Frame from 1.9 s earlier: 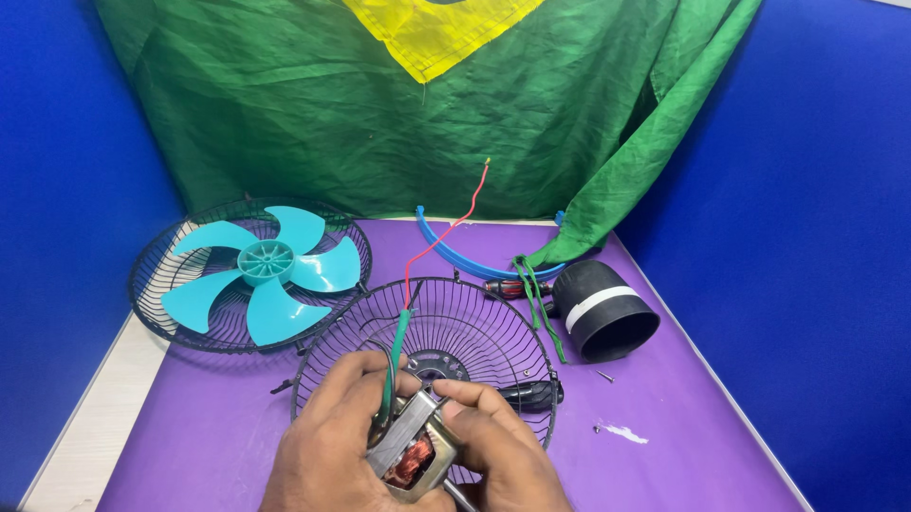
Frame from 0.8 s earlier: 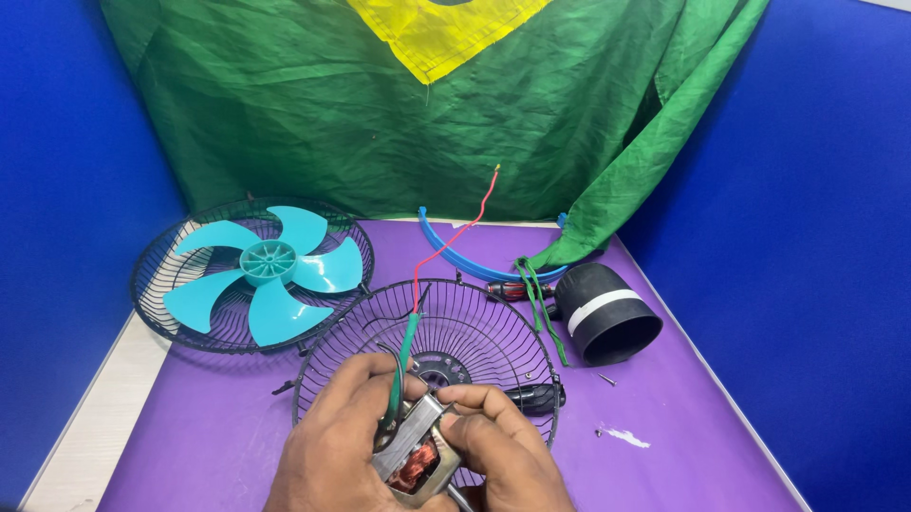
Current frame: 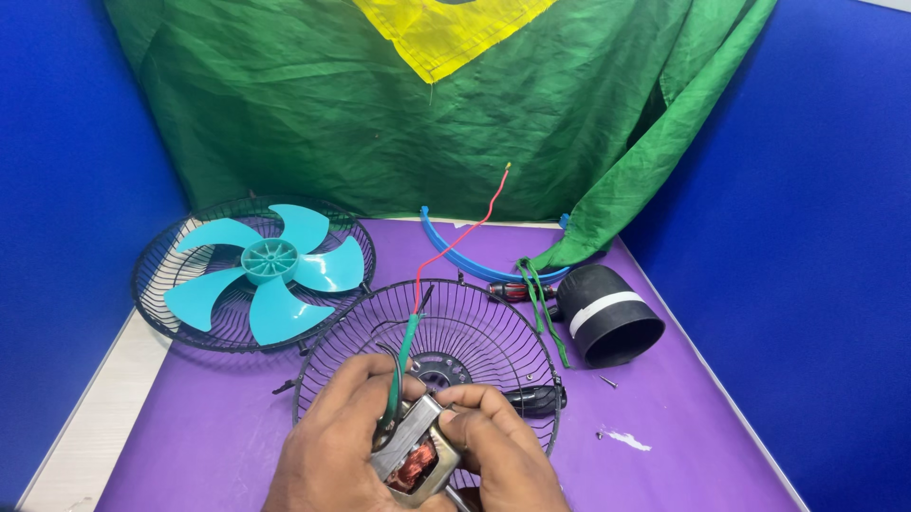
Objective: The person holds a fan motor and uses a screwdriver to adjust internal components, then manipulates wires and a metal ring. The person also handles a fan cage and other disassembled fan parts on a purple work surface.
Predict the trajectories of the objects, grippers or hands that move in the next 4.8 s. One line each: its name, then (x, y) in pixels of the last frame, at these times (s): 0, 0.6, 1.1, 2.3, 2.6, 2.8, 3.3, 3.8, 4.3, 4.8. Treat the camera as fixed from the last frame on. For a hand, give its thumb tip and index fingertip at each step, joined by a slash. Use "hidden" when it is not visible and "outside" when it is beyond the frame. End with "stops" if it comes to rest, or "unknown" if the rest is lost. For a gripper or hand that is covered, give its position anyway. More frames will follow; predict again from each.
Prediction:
metal fan motor with wires: (416, 452) (425, 456) (431, 459) stops
left hand: (455, 477)/(409, 393) (458, 477)/(413, 393) (454, 475)/(423, 390) (442, 466)/(420, 390) stops
right hand: (456, 412)/(439, 401) (468, 416)/(447, 401) (468, 417)/(440, 401) (469, 423)/(445, 405) (467, 430)/(447, 410) (469, 425)/(448, 412) (470, 425)/(445, 410) (469, 428)/(447, 418) (469, 432)/(447, 411) (467, 430)/(447, 406)

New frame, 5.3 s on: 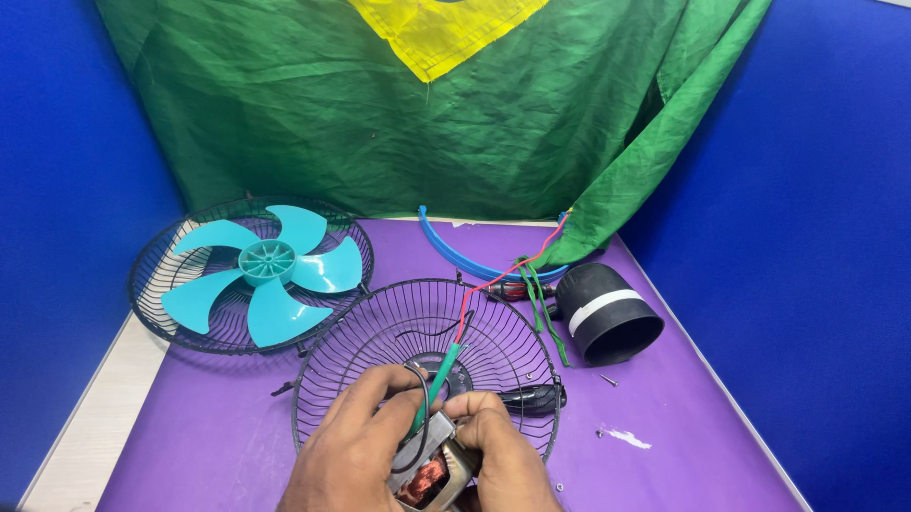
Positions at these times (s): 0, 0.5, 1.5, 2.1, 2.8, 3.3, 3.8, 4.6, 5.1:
right hand: (470, 431)/(442, 413) (469, 432)/(446, 418) (470, 437)/(447, 421) (467, 430)/(444, 415) (465, 447)/(450, 443) (466, 446)/(446, 424) (465, 433)/(441, 422) (463, 429)/(436, 418) (465, 415)/(437, 406)

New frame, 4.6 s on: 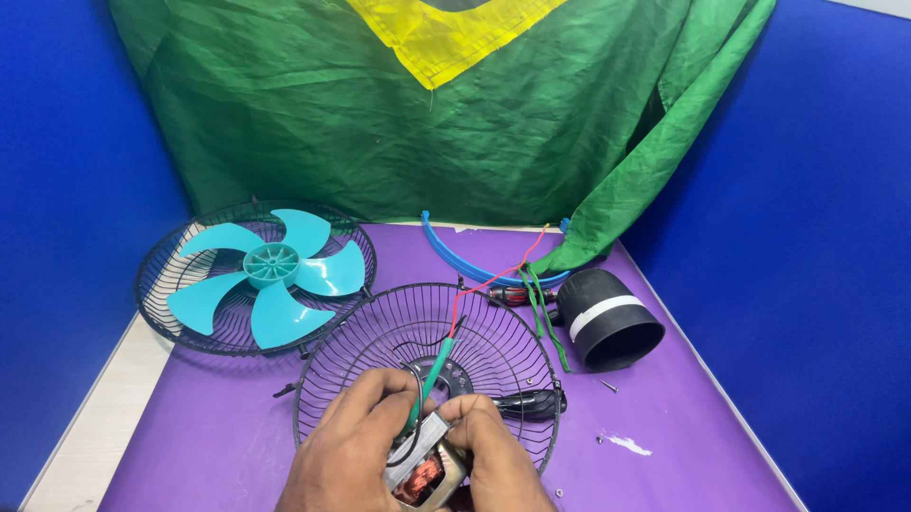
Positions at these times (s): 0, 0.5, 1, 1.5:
left hand: (449, 478)/(422, 396) (451, 479)/(422, 397) (457, 495)/(422, 402) (468, 498)/(428, 397)
right hand: (464, 434)/(438, 422) (466, 420)/(439, 410) (464, 417)/(432, 416) (474, 418)/(447, 408)

